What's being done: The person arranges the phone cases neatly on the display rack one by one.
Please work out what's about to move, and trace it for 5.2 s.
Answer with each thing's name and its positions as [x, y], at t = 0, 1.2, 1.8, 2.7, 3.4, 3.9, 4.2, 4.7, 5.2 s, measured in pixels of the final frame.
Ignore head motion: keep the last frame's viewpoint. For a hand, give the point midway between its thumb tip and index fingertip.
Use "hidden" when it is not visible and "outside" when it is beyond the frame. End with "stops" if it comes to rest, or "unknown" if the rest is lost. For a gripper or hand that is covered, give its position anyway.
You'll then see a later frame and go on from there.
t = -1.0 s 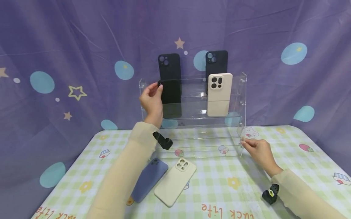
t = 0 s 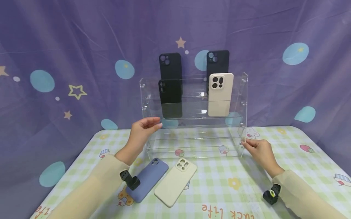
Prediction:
lavender blue phone case: [148, 179] [148, 179] [148, 180] [150, 179] [146, 179] [141, 175] [146, 162] [158, 133] [161, 110]
left hand: [156, 121] [147, 166] [150, 166] [152, 167] [149, 162] [146, 157] [147, 146] [150, 120] [148, 99]

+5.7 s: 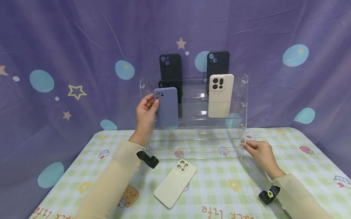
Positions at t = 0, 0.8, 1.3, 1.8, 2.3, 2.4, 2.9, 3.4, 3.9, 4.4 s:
lavender blue phone case: [166, 108] [168, 116] [171, 118] [173, 121] stops
left hand: [153, 98] [155, 107] [157, 109] [161, 112] [160, 112] [160, 112] [157, 113] [151, 122] [169, 147] [181, 163]

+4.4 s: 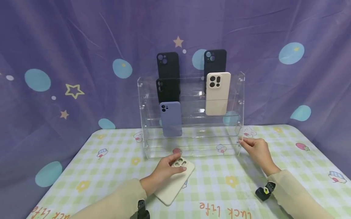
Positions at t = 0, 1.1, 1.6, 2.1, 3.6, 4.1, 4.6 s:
cream phone case: [174, 181] [176, 183] [174, 184] [173, 185] [215, 102] [219, 107] [219, 114]
left hand: [179, 161] [184, 169] [183, 165] [186, 161] [204, 85] [209, 90] [209, 98]

